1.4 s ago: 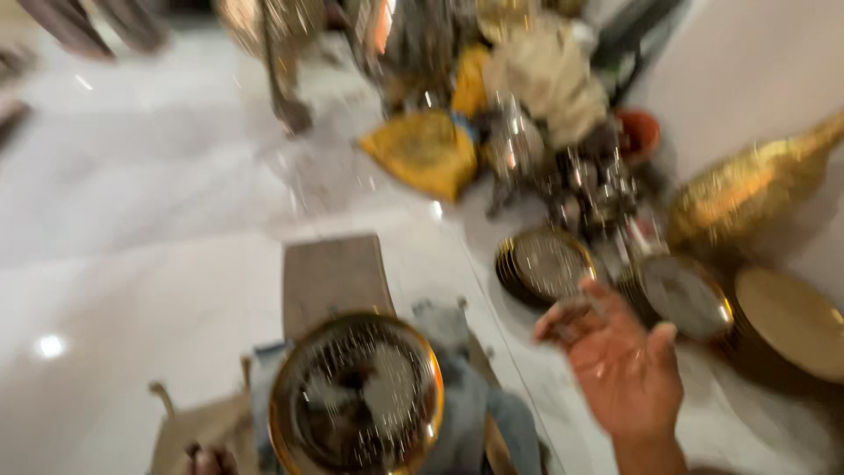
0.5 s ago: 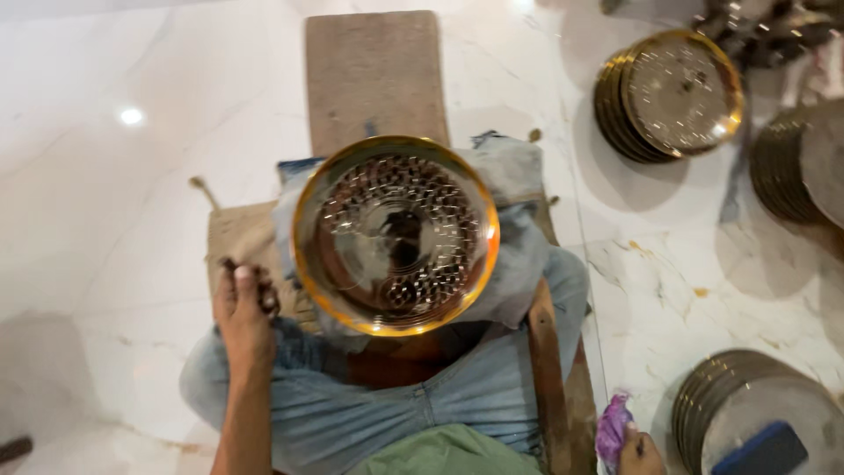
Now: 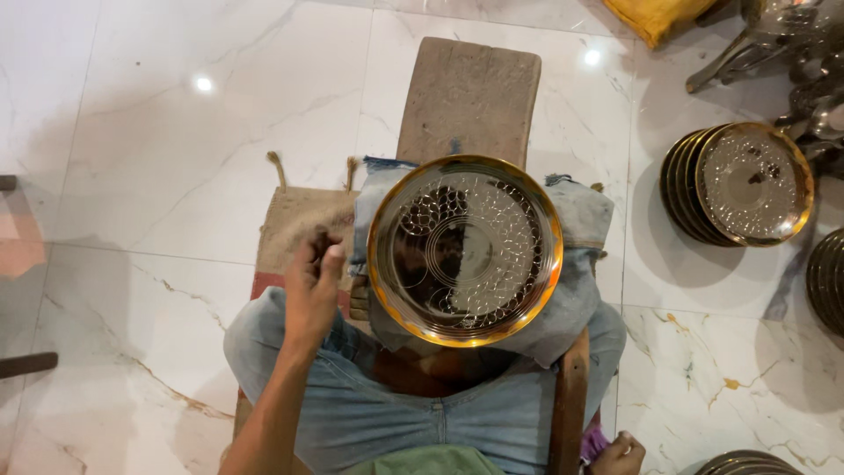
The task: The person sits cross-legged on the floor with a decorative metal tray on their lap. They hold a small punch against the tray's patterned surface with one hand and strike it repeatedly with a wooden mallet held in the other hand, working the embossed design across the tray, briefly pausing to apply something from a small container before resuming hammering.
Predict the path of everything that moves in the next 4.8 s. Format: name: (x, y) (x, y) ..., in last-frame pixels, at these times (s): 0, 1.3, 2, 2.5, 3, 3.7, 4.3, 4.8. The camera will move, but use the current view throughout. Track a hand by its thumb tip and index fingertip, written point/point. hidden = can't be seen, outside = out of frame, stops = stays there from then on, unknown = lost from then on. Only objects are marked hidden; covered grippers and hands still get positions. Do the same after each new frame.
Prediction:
wooden mallet stick: (568, 409) (568, 409) (618, 417) (614, 359) (549, 294) (481, 240) (571, 344) (610, 341)
small metal punch: (320, 247) hidden (494, 265) (506, 287) (483, 268) (432, 265) (494, 290) (486, 272)
purple and pale blue rag: (593, 442) (587, 436) (560, 439) stops
left hand: (337, 243)/(339, 235) (609, 424)/(626, 412) (477, 292)/(508, 251) (483, 301)/(523, 277) (467, 284)/(493, 259) (445, 278)/(433, 252) (466, 300)/(505, 282) (467, 291)/(497, 256)
right hand: (625, 392)/(626, 408) (600, 420)/(617, 411) (608, 442)/(662, 410) (586, 380)/(678, 360) (588, 338)/(614, 279) (563, 284)/(550, 196) (579, 384)/(607, 340) (594, 354)/(681, 322)

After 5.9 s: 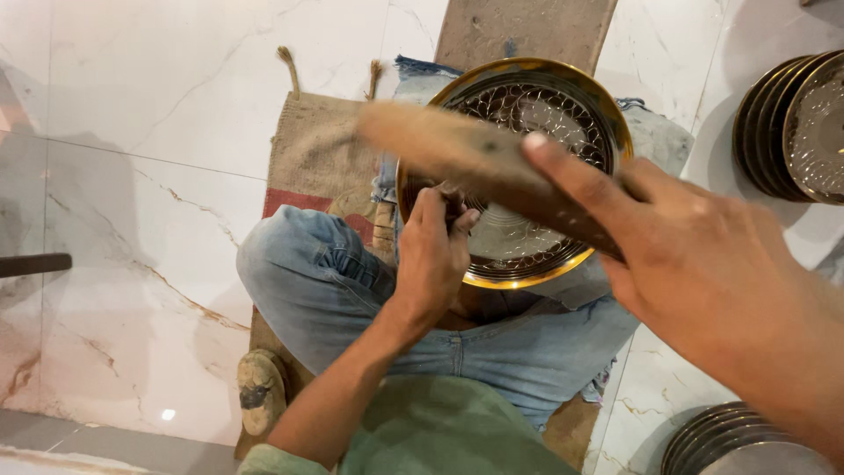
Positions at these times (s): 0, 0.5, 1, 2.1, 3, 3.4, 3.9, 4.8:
wooden mallet stick: (580, 211) (687, 258) (641, 300) (552, 220) (666, 208) (605, 312) (714, 238) (607, 257)
small metal punch: (451, 202) (521, 215) (503, 190) (432, 245) (506, 211) (531, 251) (484, 196) (430, 250)
left hand: (470, 212)/(455, 200) (505, 238)/(526, 208) (499, 217)/(518, 169) (448, 232)/(430, 212) (500, 235)/(507, 211) (512, 263)/(537, 245) (483, 221)/(487, 178) (447, 247)/(427, 217)
right hand: (624, 235)/(526, 157) (636, 306)/(678, 237) (615, 332)/(691, 284) (609, 244)/(488, 190) (656, 274)/(670, 186) (593, 349)/(654, 307) (630, 265)/(733, 207) (573, 248)/(453, 186)

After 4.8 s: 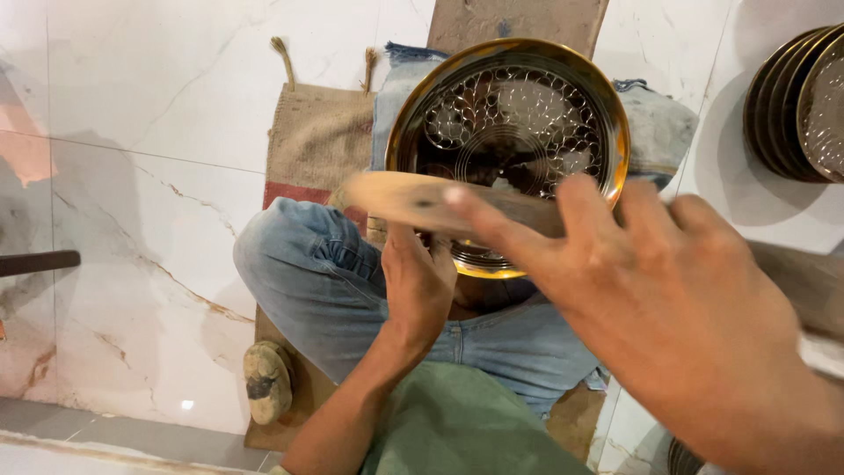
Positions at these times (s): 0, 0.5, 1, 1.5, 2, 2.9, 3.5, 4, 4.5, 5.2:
wooden mallet stick: (593, 237) (575, 281) (662, 335) (637, 388) (617, 334) (634, 199) (661, 310) (609, 344) (611, 311) (626, 119)
small metal punch: (425, 237) (404, 249) (531, 219) (544, 264) (525, 203) (470, 205) (537, 252) (547, 249) (541, 245) (441, 216)
left hand: (441, 234)/(420, 204) (433, 228)/(419, 219) (522, 248)/(548, 202) (511, 276)/(560, 265) (503, 220)/(540, 194) (481, 222)/(474, 188) (514, 268)/(543, 250) (523, 267)/(565, 242) (522, 261)/(561, 240) (467, 225)/(444, 206)
right hand: (561, 230)/(435, 169) (603, 323)/(593, 253) (612, 349)/(662, 331) (594, 399)/(623, 370) (592, 363)/(627, 318) (653, 224)/(592, 143) (600, 329)/(674, 305) (563, 357)/(633, 329) (602, 336)/(639, 289) (595, 201)/(617, 56)

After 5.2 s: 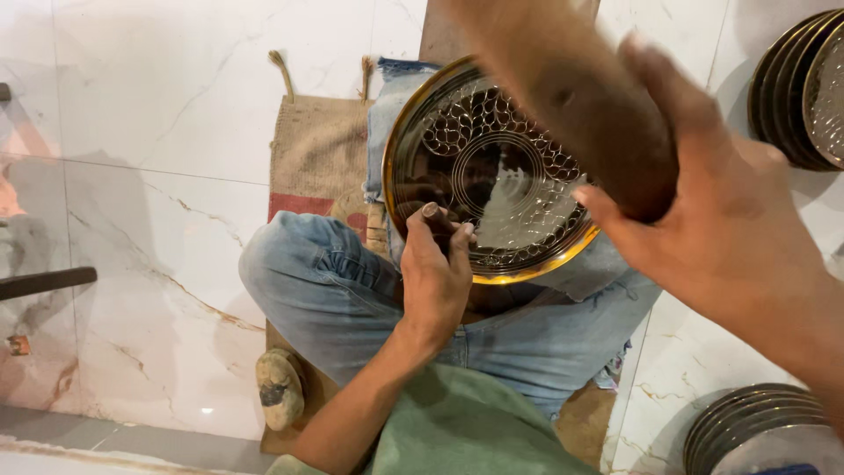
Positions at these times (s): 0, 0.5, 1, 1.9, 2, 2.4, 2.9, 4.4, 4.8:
wooden mallet stick: (607, 125) (657, 224) (640, 329) (661, 300) (657, 267) (625, 200) (618, 189) (731, 344) (702, 243)
small metal punch: (439, 222) (490, 213) (539, 266) (540, 236) (525, 221) (440, 219) (445, 228) (556, 242) (527, 210)
left hand: (465, 229)/(442, 211) (486, 231)/(505, 198) (517, 282)/(558, 268) (517, 253)/(560, 229) (507, 240)/(542, 213) (460, 223)/(449, 206) (471, 224)/(451, 216) (534, 257)/(578, 229) (519, 230)/(541, 194)
right hand: (584, 206)/(592, 66) (687, 257)/(615, 176) (590, 340)/(631, 325) (609, 322)/(671, 282) (622, 297)/(688, 243) (664, 226)/(587, 150) (615, 208)/(509, 135) (649, 326)/(732, 316) (646, 277)/(706, 208)

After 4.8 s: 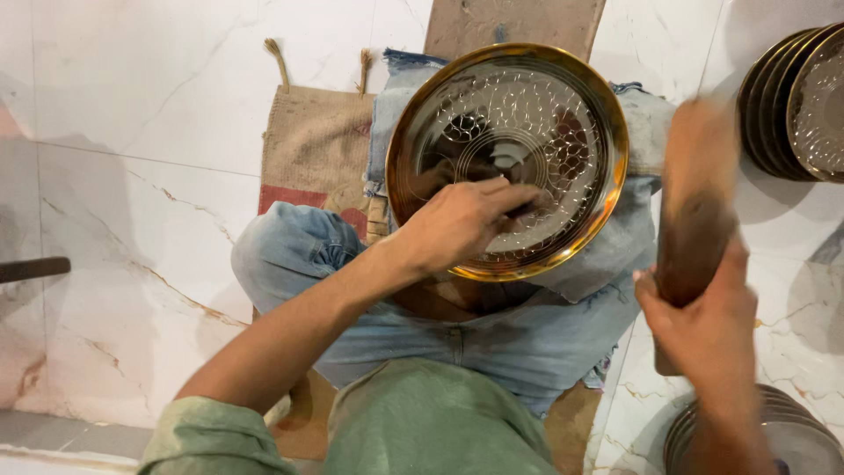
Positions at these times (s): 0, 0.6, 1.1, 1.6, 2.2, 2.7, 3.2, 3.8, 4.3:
wooden mallet stick: (691, 244) (658, 206) (644, 209) (665, 235) (709, 334) (636, 201) (550, 194) (630, 197) (665, 235)
small metal punch: (525, 207) (443, 216) (460, 216) (526, 204) (551, 224) (486, 183) (436, 215) (482, 192) (524, 196)
left hand: (517, 227)/(539, 192) (470, 216)/(449, 206) (480, 212)/(464, 199) (523, 225)/(541, 194) (529, 235)/(570, 209) (496, 205)/(493, 172) (465, 213)/(437, 197) (491, 205)/(486, 180) (520, 214)/(524, 187)
right hand: (637, 275)/(695, 211) (677, 216)/(588, 145) (634, 221)/(542, 149) (668, 291)/(675, 216) (628, 316)/(725, 307) (675, 257)/(654, 168) (608, 239)/(497, 160) (678, 227)/(598, 161) (646, 275)/(677, 215)

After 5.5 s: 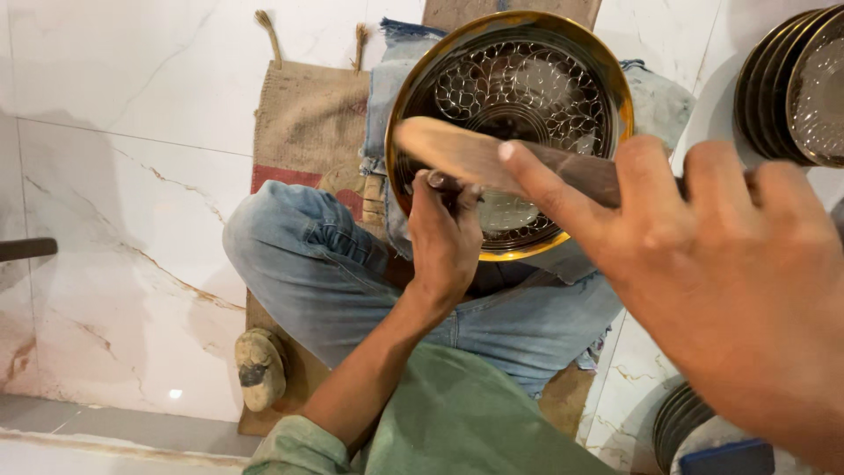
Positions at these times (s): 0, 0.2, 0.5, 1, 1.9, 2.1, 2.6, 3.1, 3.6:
wooden mallet stick: (613, 187) (544, 155) (650, 198) (632, 371) (626, 437) stops
small metal punch: (443, 189) (444, 192) (463, 179) (443, 236) (544, 337) (520, 322) (472, 263) (361, 202) (389, 165)
purple and pale blue rag: (591, 352) (591, 352) (591, 352) (591, 352) (556, 376) (529, 355) (553, 267) (522, 220) (491, 225)
left hand: (473, 186)/(449, 178) (468, 184)/(444, 168) (480, 181)/(468, 173) (461, 228)/(467, 218) (553, 324)/(560, 308) (547, 291)/(540, 286) (515, 255)/(539, 211) (396, 176)/(372, 125) (389, 167)/(389, 132)
right hand: (625, 197)/(508, 130) (591, 192)/(507, 114) (671, 211)/(576, 162) (607, 354)/(667, 339) (640, 370)/(727, 253) (595, 392)/(644, 258) (546, 287)/(568, 248) (552, 216)/(540, 175) (516, 254)/(477, 245)

